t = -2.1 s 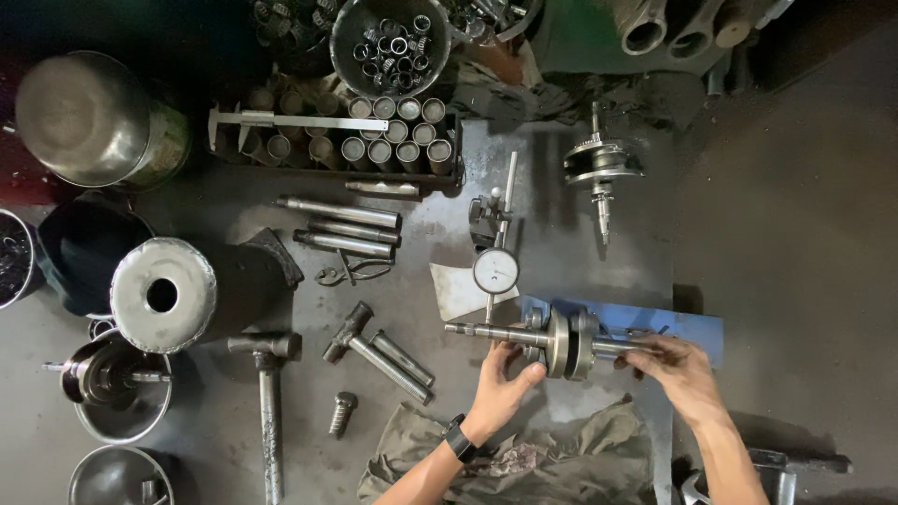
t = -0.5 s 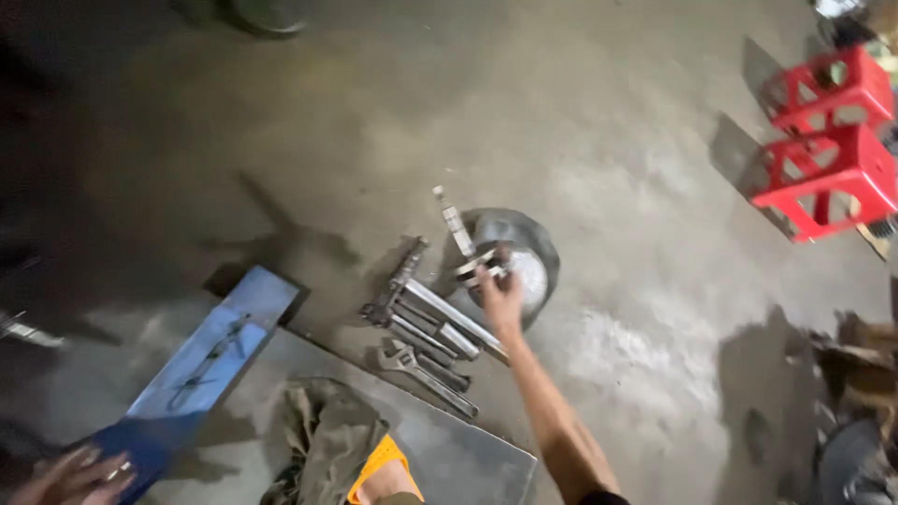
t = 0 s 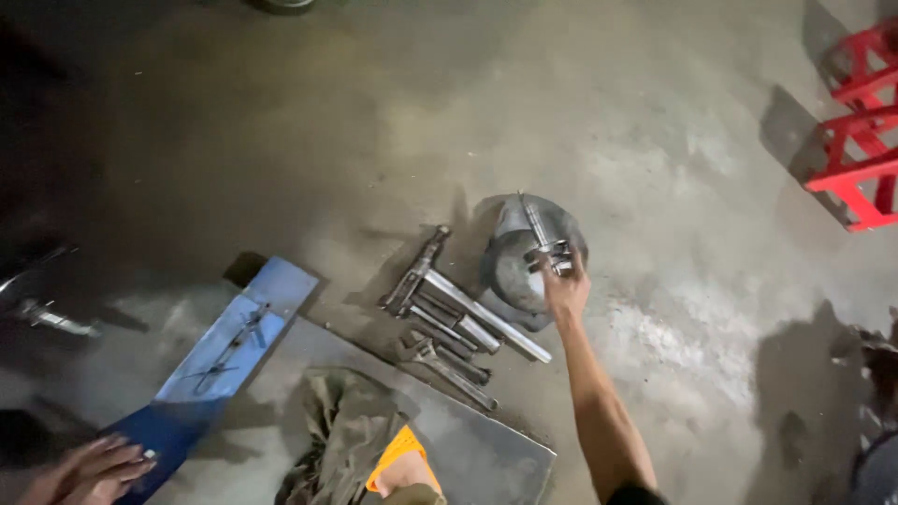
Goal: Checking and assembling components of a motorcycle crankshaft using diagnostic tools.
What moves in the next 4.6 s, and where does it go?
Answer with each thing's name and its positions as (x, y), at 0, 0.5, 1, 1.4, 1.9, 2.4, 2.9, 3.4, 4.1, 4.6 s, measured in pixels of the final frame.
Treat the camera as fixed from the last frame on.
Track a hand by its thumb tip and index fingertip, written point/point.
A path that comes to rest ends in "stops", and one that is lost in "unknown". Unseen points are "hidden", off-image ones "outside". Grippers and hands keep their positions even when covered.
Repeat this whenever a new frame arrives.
steel crankshaft with connecting rod: (549, 257) (301, 382) (123, 484) (147, 457) (184, 436) (182, 435) (193, 427) (194, 423) (187, 431) (190, 429)
left hand: (81, 447)/(92, 411) (194, 488)/(182, 466) outside outside/(136, 496) outside/(122, 491) outside/(128, 486) outside/(127, 485) outside/(129, 482) outside/(138, 481) outside/(138, 480)
right hand: (564, 255)/(593, 234) (335, 412)/(295, 312) (154, 455)/(138, 436) (163, 441)/(147, 423) (230, 360)/(256, 369) (246, 382)/(239, 355) (258, 362)/(268, 349) (258, 335)/(278, 346) (237, 352)/(259, 360) (242, 349)/(260, 351)

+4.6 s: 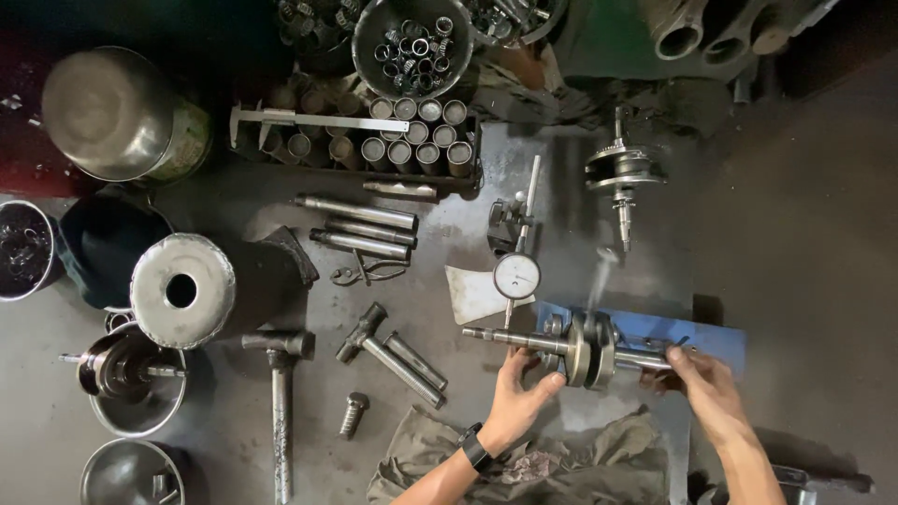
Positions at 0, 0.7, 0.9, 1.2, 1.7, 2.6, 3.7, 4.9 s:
steel crankshaft with connecting rod: (589, 351) (585, 351) (596, 347) (622, 345) (631, 339) (642, 336) (643, 333) (761, 451)
left hand: (561, 377)/(548, 341) (556, 380)/(546, 346) (559, 378)/(542, 336) (566, 380)/(544, 334) (566, 379)/(548, 331) (565, 377)/(550, 330) (543, 345)/(543, 332) outside/(675, 456)
right hand: (666, 354)/(656, 361) (656, 359)/(653, 364) (661, 371)/(662, 352) (714, 343)/(697, 351) (729, 329)/(699, 327) (735, 334)/(721, 340) (733, 343)/(725, 333) outside

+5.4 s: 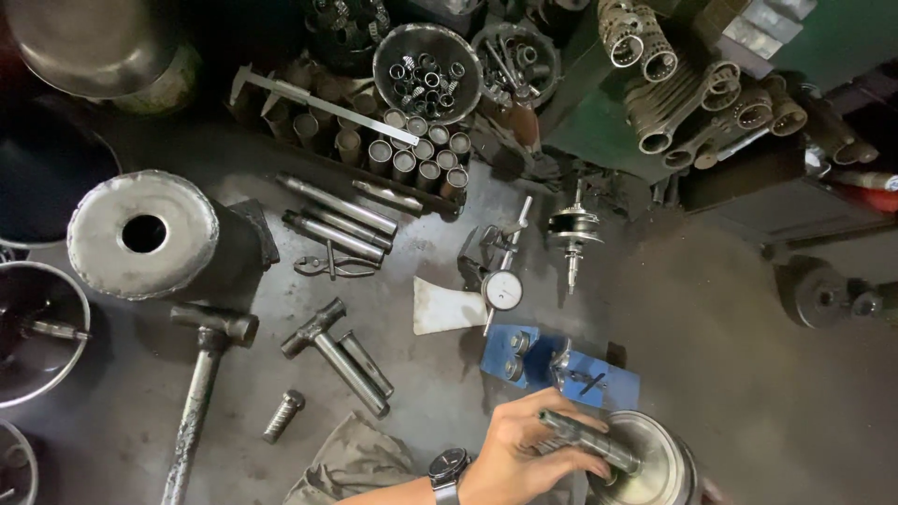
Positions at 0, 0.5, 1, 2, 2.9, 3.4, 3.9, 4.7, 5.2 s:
steel crankshaft with connecting rod: (645, 466) (542, 421) (629, 493) (549, 386) (528, 399) stops
dial indicator on magnetic stand: (500, 269) (500, 269) (500, 269) (500, 269) (483, 294) (494, 297) stops
left hand: (598, 470)/(599, 439) (488, 341)/(522, 370) (629, 394)/(644, 414) (489, 389)/(491, 385) (468, 288)/(475, 238) (476, 288)/(480, 240) stops
right hand: (782, 437)/(765, 435) outside/(618, 465) outside (593, 388)/(588, 374) (632, 410)/(615, 418) (612, 419)/(608, 405) (612, 424)/(607, 409) (606, 427)/(606, 407) (612, 419)/(606, 408)

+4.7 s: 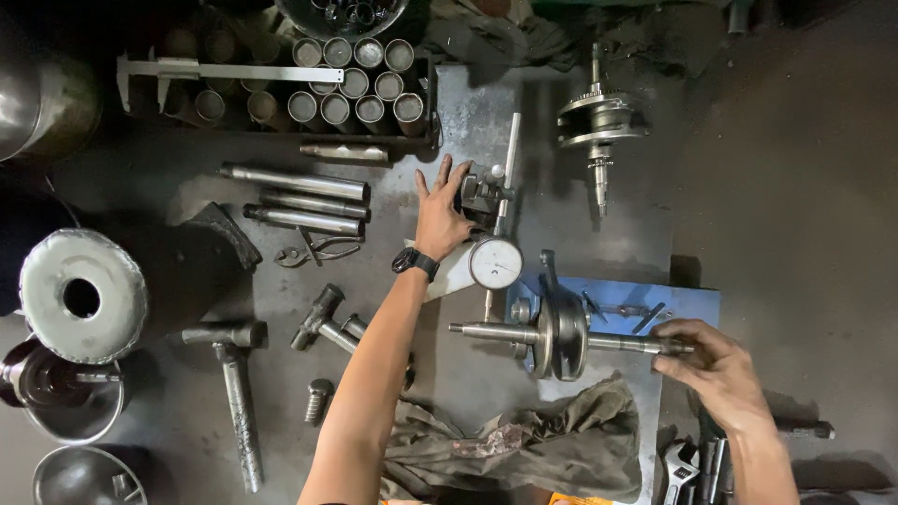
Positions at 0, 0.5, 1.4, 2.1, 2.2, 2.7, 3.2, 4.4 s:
steel crankshaft with connecting rod: (560, 337) (559, 337) (563, 340) outside outside outside outside (585, 373)
dial indicator on magnetic stand: (494, 233) (493, 233) (507, 252) stops
left hand: (478, 224)/(470, 163) (479, 228)/(469, 163) (490, 342)/(487, 313) outside outside (572, 350)/(566, 310) (545, 247)/(534, 228) (515, 369)/(520, 364)
right hand: (658, 364)/(659, 338) (666, 354)/(660, 340) (668, 347)/(662, 359) (708, 452)/(633, 403) outside/(740, 465) outside outside (640, 403)/(643, 374)

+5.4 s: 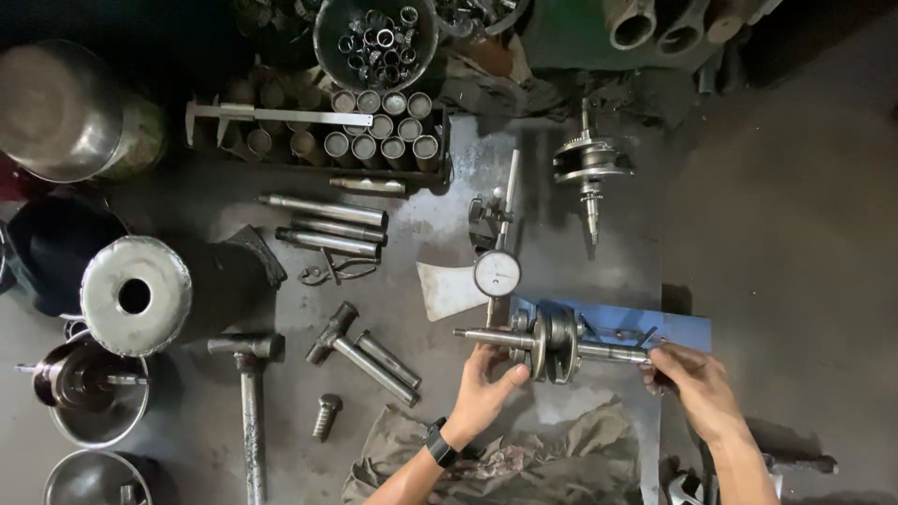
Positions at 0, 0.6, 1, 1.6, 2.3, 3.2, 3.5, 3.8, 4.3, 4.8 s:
steel crankshaft with connecting rod: (554, 346) (556, 346) (555, 342) (553, 344) (590, 404) outside outside outside (588, 394) (560, 350)
left hand: (525, 370)/(514, 334) (527, 369)/(520, 338) (525, 368)/(515, 332) (521, 366)/(513, 334) (569, 343)/(600, 370) (621, 340)/(609, 312) (622, 362)/(623, 329) (686, 455)/(686, 421) (508, 389)/(517, 385) (498, 353)/(503, 351)
right hand: (656, 353)/(646, 358) (650, 370)/(649, 340) (655, 359)/(649, 351) (659, 355)/(649, 351) (660, 357)/(581, 337) outside outside outside (650, 424)/(651, 392) (606, 371)/(605, 345)

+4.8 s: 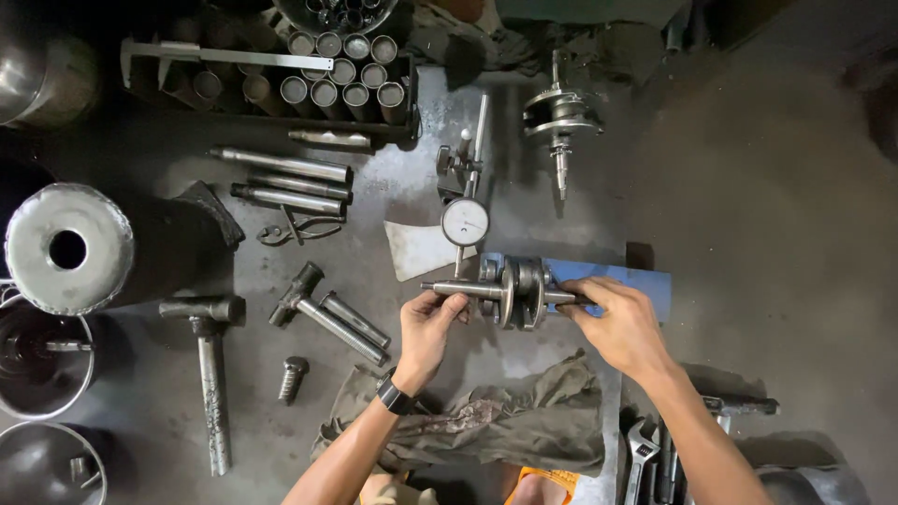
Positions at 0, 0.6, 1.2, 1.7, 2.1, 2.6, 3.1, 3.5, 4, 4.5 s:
steel crankshaft with connecting rod: (522, 293) (517, 294) (518, 293) (517, 292) (516, 293) (516, 294) (535, 332) (619, 360) (808, 457) outside
left hand: (461, 298)/(467, 297) (486, 317)/(474, 281) (489, 317)/(477, 281) (488, 317)/(475, 279) (487, 318)/(474, 279) (488, 317)/(475, 279) (484, 319)/(482, 300) (629, 271)/(636, 296) (659, 319)/(641, 292) (589, 275)/(566, 264)
right hand: (566, 310)/(566, 286) (620, 298)/(609, 311) (610, 318)/(610, 298) (613, 300)/(606, 309) (612, 313)/(611, 297) (625, 290)/(609, 280) (657, 355)/(654, 337) (671, 395)/(640, 283) (803, 454)/(811, 456) outside

